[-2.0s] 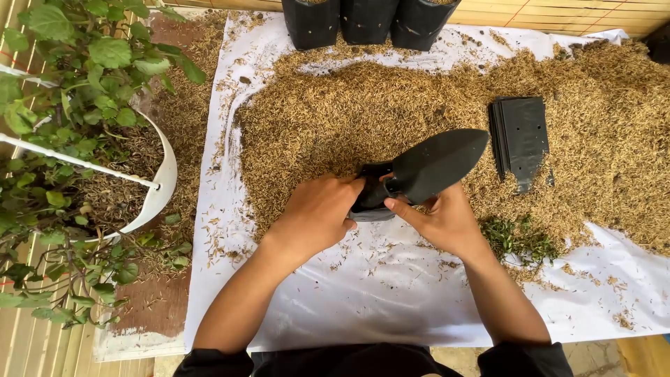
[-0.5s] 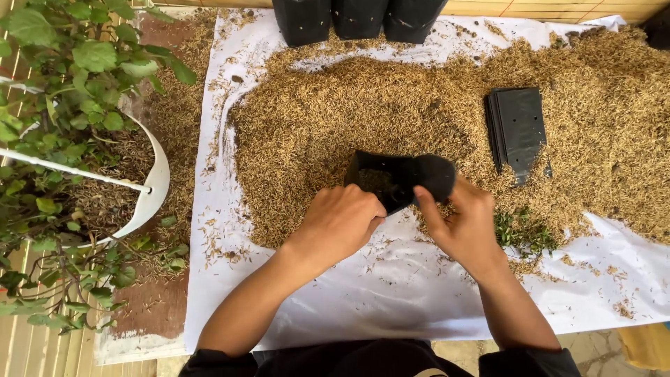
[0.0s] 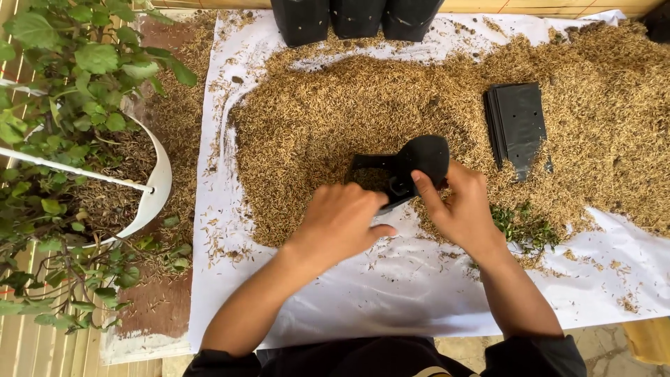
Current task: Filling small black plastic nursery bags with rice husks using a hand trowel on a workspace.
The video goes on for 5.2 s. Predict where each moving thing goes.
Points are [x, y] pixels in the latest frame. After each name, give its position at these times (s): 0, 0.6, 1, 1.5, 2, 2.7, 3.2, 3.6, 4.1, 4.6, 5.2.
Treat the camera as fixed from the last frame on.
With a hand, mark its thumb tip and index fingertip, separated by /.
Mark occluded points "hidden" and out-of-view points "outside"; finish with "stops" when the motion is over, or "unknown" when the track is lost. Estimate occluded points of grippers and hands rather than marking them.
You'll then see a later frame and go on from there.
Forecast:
black hand trowel: [419, 165] [417, 170] [401, 167] [407, 155] [457, 160] [439, 178] [410, 131] [454, 149] [411, 144] [437, 138] [499, 88]
left hand: [385, 229]/[377, 215] [390, 230]/[383, 215] [339, 211]/[348, 198] [324, 206]/[336, 203] [338, 218]/[354, 188] [336, 221]/[354, 185] [339, 214]/[352, 175] [339, 212]/[350, 173] [339, 222]/[349, 179] [347, 224]/[351, 184] [346, 225]/[348, 188]
right hand: [419, 173]/[416, 183] [414, 178]/[414, 189] [390, 172]/[399, 186] [405, 163]/[403, 167] [428, 165]/[420, 156] [462, 195]/[439, 184] [437, 156]/[418, 135] [495, 165]/[462, 150] [429, 169]/[412, 155] [461, 155]/[447, 132] [462, 149]/[475, 120]

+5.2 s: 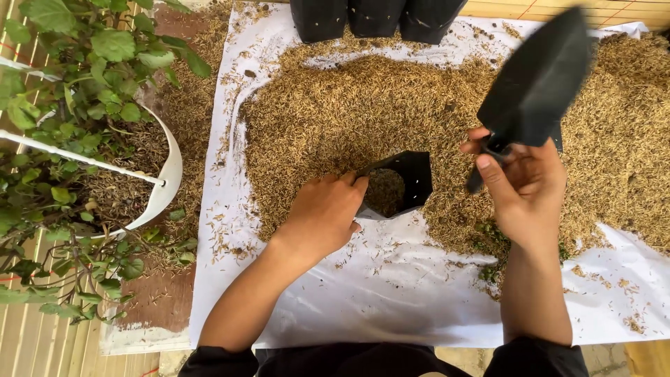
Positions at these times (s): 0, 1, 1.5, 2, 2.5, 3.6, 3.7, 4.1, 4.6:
black hand trowel: [526, 99] [442, 179] [427, 174] [424, 175] [428, 167] [434, 177] [428, 177] [403, 176] [435, 166]
left hand: [354, 229]/[359, 191] [341, 204]/[354, 201] [344, 208]/[350, 214] [341, 204]/[350, 212] [346, 206]/[349, 214] [362, 176]/[359, 172] [364, 177]/[362, 174] [354, 172]/[356, 170] [356, 173]/[354, 170]
right hand: [481, 159]/[498, 131] [427, 192]/[428, 187] [411, 183]/[413, 182] [411, 184]/[408, 182] [416, 170]/[416, 179] [421, 191]/[432, 208] [417, 190]/[429, 207] [388, 179]/[409, 198] [419, 177]/[430, 198]

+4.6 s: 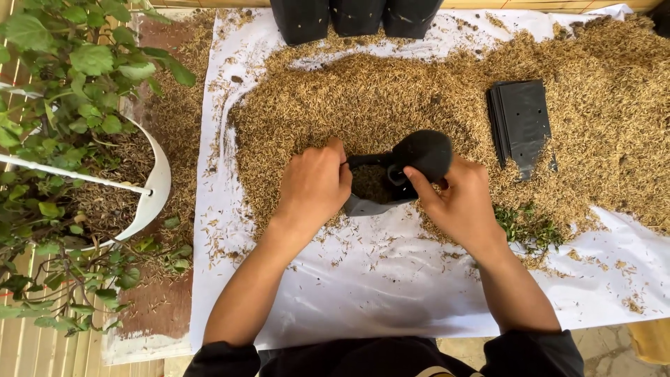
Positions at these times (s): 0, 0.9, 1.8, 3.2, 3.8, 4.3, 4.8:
left hand: [343, 171]/[342, 168] [388, 208]/[385, 214] [354, 195]/[346, 185] [338, 209]/[337, 199] [355, 180]/[357, 177] [343, 174]/[345, 178] [373, 207]/[365, 196]
right hand: [403, 170]/[416, 190] [409, 177]/[407, 185] [408, 176]/[411, 186] [392, 171]/[397, 187] [398, 179]/[401, 189] [392, 168]/[395, 179] [413, 184]/[415, 195]

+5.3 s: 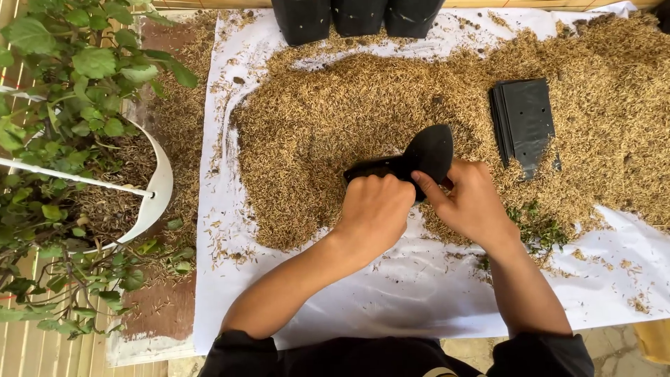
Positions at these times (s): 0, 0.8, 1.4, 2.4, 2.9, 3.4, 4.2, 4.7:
black hand trowel: [426, 157] [416, 168] [409, 154] [537, 129] [451, 194] [414, 146] [444, 174] [398, 140]
open black plastic nursery bag: [381, 176] [380, 193] [381, 188] stops
left hand: [388, 205]/[389, 215] [346, 204]/[352, 202] [343, 189]/[355, 177] [327, 156]/[315, 134] [325, 153]/[304, 133] [320, 186]/[340, 158] [340, 226]/[348, 192] [338, 220]/[348, 184]
right hand: [419, 178]/[427, 191] [395, 181]/[400, 194] [393, 162]/[407, 178] [533, 129]/[527, 108] [471, 216]/[456, 189] [432, 173]/[422, 147] [467, 200]/[453, 183] [427, 174]/[403, 150]

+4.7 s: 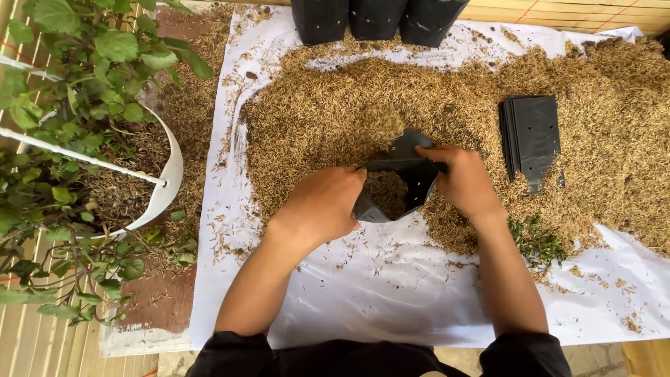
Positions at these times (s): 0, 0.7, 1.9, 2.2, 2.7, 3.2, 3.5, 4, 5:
black hand trowel: [411, 146] [458, 172] [495, 138] [470, 156] [463, 169] [445, 163] [420, 172] [430, 168] [424, 166]
left hand: [349, 221]/[360, 186] [349, 221]/[352, 193] [353, 226]/[358, 188] [350, 224]/[355, 193] [348, 213]/[350, 212] [352, 208]/[352, 210] [348, 211]/[350, 203] [350, 214]/[352, 197] [358, 196]/[360, 206]
right hand: [438, 182]/[415, 156] [485, 194]/[468, 172] [472, 161]/[509, 114] [415, 186]/[426, 137] [438, 187]/[440, 156] [425, 175]/[427, 165] [401, 193]/[399, 174] [407, 179]/[409, 168] [419, 172]/[414, 168]

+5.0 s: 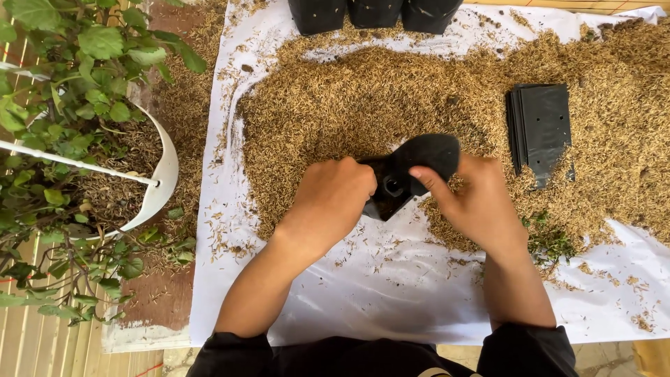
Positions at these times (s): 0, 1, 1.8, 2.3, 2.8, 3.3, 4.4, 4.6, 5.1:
black hand trowel: [421, 164] [442, 156] [422, 161] [419, 157] [423, 156] [455, 153] [461, 156] [460, 156] [432, 164]
open black plastic nursery bag: [387, 188] [389, 180] [392, 188] [389, 186] [388, 185] [398, 176] [398, 187] [393, 187] [386, 187]
left hand: [354, 195]/[356, 205] [405, 217]/[390, 206] [371, 165]/[358, 149] [364, 158]/[355, 156] [362, 161]/[359, 164] [411, 200]/[399, 202] [398, 163]/[394, 132] [381, 154]/[384, 150] [374, 166]/[362, 158]
right hand: [415, 170]/[410, 166] [438, 153]/[450, 170] [411, 167]/[422, 185] [414, 162]/[417, 175] [416, 161]/[420, 181] [453, 152]/[464, 182] [457, 157]/[467, 170] [458, 160]/[464, 170] [428, 170]/[431, 181]

